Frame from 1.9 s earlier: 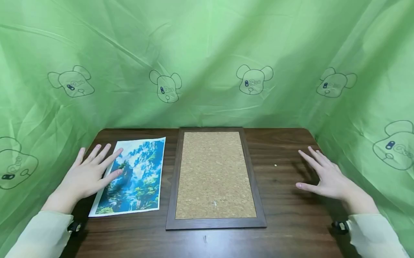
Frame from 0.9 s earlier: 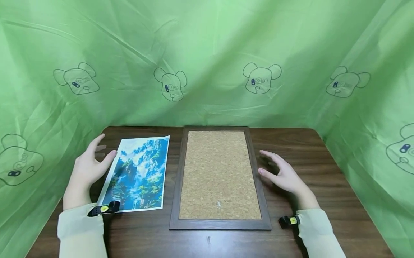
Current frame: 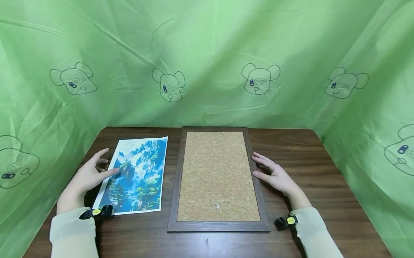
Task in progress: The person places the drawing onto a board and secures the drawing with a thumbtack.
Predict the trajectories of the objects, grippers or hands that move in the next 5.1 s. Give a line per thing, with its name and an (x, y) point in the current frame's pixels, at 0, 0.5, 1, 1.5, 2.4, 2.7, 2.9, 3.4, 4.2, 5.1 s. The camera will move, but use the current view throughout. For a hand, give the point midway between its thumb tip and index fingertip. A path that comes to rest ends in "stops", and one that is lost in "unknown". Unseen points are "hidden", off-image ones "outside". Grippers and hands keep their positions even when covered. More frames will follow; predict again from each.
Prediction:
blue landscape drawing: (136, 173) (136, 173) (139, 170) (135, 159) (165, 157) (166, 157) (183, 159) (197, 169) (197, 173) (197, 173)
left hand: (110, 159) (111, 166) (115, 162) (106, 156) (135, 155) (137, 154) (155, 157) (172, 161) (169, 168) (171, 170)
right hand: (253, 166) (253, 167) (253, 166) (253, 166) (255, 168) (234, 171) stops

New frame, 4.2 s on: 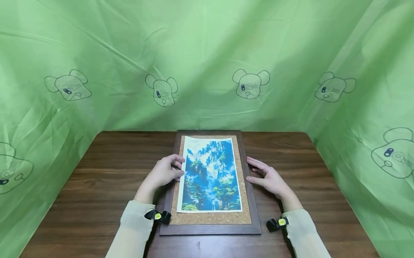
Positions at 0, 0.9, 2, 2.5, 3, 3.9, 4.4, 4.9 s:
right hand: (247, 170) (246, 170) (246, 170) (246, 170) (246, 170) (247, 169) (269, 160) (276, 164)

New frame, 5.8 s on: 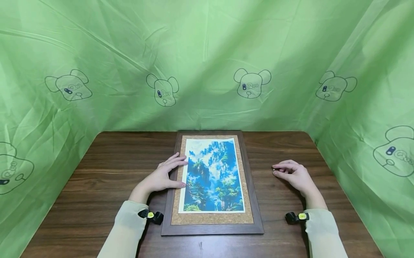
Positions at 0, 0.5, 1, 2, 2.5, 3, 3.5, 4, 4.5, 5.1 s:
small thumbtack: (273, 169) (274, 170) (275, 166) (277, 164) (277, 165) (277, 166) (277, 165) (277, 165) (275, 165) (256, 149)
right hand: (274, 171) (275, 173) (278, 167) (279, 165) (278, 167) (279, 168) (279, 167) (279, 167) (278, 167) (258, 150)

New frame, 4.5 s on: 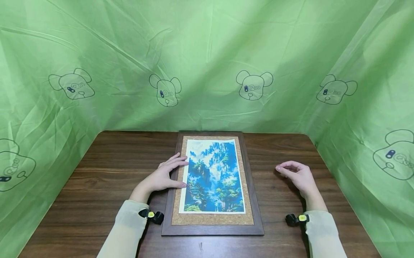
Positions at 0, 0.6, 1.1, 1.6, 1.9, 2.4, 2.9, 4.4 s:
small thumbtack: (276, 167) (257, 150) (233, 138) (220, 137) (215, 138) (211, 143) stops
right hand: (278, 169) (259, 151) (234, 138) (220, 137) (215, 139) (210, 142) stops

